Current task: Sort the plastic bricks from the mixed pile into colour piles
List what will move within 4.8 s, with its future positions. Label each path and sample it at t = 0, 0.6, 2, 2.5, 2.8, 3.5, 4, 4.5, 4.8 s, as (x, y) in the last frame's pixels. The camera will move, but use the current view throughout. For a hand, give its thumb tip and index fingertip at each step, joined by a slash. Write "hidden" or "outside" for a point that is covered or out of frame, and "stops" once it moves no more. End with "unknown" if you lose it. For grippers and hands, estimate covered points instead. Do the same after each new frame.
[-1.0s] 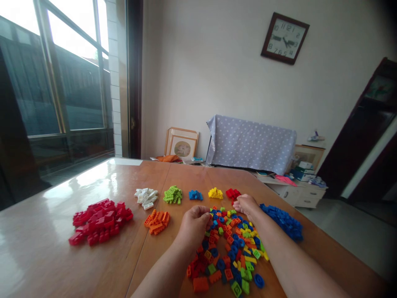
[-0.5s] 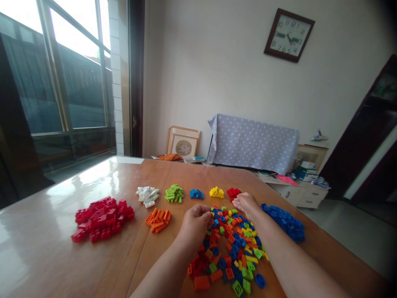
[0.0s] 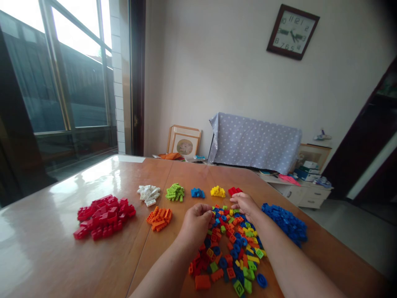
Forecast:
right hand: (233, 198)/(233, 197) (232, 198)/(236, 202) (236, 201)/(236, 203) (237, 198)/(236, 201) (229, 194)/(229, 198) (236, 200)/(236, 200) (247, 201)/(246, 198) (243, 199)/(242, 196) (242, 200)/(242, 197)

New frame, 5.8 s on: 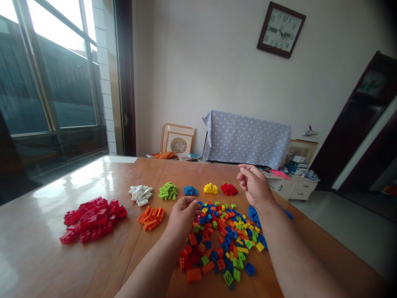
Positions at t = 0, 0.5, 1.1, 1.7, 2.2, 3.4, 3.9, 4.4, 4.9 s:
left hand: (202, 199)/(198, 202) (203, 209)/(204, 211) (202, 228)/(212, 225) (198, 219)/(202, 217) (205, 234)/(208, 229) (211, 211)/(209, 210) (201, 204)/(200, 204) (186, 211)/(188, 210) (186, 221)/(189, 222)
right hand: (243, 170)/(241, 168) (231, 202)/(228, 198) (232, 221)/(226, 222) (245, 207)/(242, 208) (240, 210)/(241, 213) (271, 190)/(270, 187) (274, 191)/(272, 186) (247, 216)/(249, 219) (230, 221)/(226, 217)

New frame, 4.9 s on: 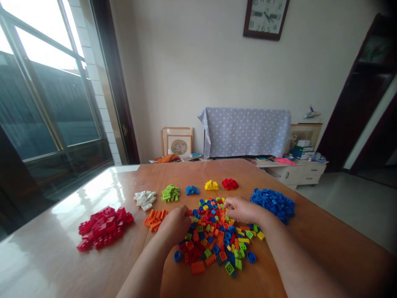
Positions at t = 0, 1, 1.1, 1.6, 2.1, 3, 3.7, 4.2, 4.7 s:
small red brick: hidden hidden hidden hidden (206, 210) (239, 187) (233, 186) (235, 186) (232, 185)
left hand: (187, 220)/(190, 220) (195, 216)/(200, 211) (200, 216)/(202, 212) (202, 218)/(205, 215) (209, 214)/(205, 211) (198, 205)/(198, 206) stops
right hand: (229, 215)/(226, 211) (246, 195)/(241, 193) (243, 197)/(238, 197) (227, 204)/(222, 202) (211, 216)/(206, 214) (240, 189)/(239, 189) (234, 190)/(233, 185) (239, 190)/(236, 188) (231, 188)/(234, 188)

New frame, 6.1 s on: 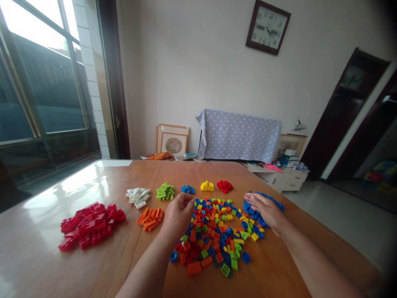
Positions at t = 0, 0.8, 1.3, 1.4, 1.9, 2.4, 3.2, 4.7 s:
left hand: (194, 200)/(194, 203) (192, 198)/(191, 202) (183, 192)/(182, 192) (179, 190)/(179, 191) (178, 190)/(180, 192) (184, 194)/(185, 198) (188, 195)/(187, 199) (206, 218)/(207, 214)
right hand: (252, 197)/(245, 196) (253, 208)/(246, 203) (249, 212)/(243, 207) (246, 211)/(242, 206) (238, 213)/(235, 205) (237, 214)/(233, 204) (215, 214)/(211, 207) (242, 207)/(239, 207)

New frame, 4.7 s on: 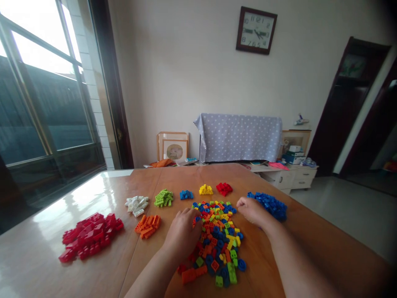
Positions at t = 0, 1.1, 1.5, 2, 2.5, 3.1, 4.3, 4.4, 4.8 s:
left hand: (200, 222)/(202, 219) (201, 228)/(207, 223) (194, 220)/(200, 213) (203, 226)/(206, 221) (207, 227)/(208, 219) (196, 228)/(198, 223) (174, 242)/(176, 233) (176, 237)/(177, 232) (191, 234)/(191, 234)
right hand: (240, 209)/(238, 210) (223, 214)/(222, 216) (226, 225)/(223, 224) (220, 224)/(221, 225) (214, 216)/(217, 220) (211, 216)/(210, 217) (217, 207)/(215, 213) (218, 206)/(217, 211) (210, 233)/(210, 234)

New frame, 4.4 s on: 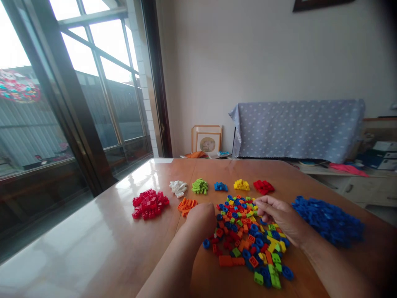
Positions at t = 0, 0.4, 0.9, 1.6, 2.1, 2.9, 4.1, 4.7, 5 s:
wide orange brick: (225, 261) (225, 261) (225, 261) (225, 261) (230, 243) (239, 205) (193, 177) (184, 204) (184, 202)
narrow orange brick: (238, 262) (238, 262) (236, 260) (241, 236) (242, 224) (242, 205) (193, 177) (184, 204) (184, 202)
left hand: (212, 221)/(213, 217) (227, 222)/(226, 222) (232, 217)/(232, 215) (231, 211)/(232, 210) (231, 209)/(234, 209) (245, 208)/(239, 210) (201, 179)/(195, 178) (182, 210)/(188, 209) (184, 204)/(189, 199)
right hand: (258, 202)/(256, 207) (247, 226)/(247, 227) (244, 261)/(247, 243) (240, 237)/(240, 239) (234, 246)/(237, 247) (245, 206)/(244, 219) (250, 208)/(245, 209) (248, 209)/(246, 211) (247, 210)/(245, 214)

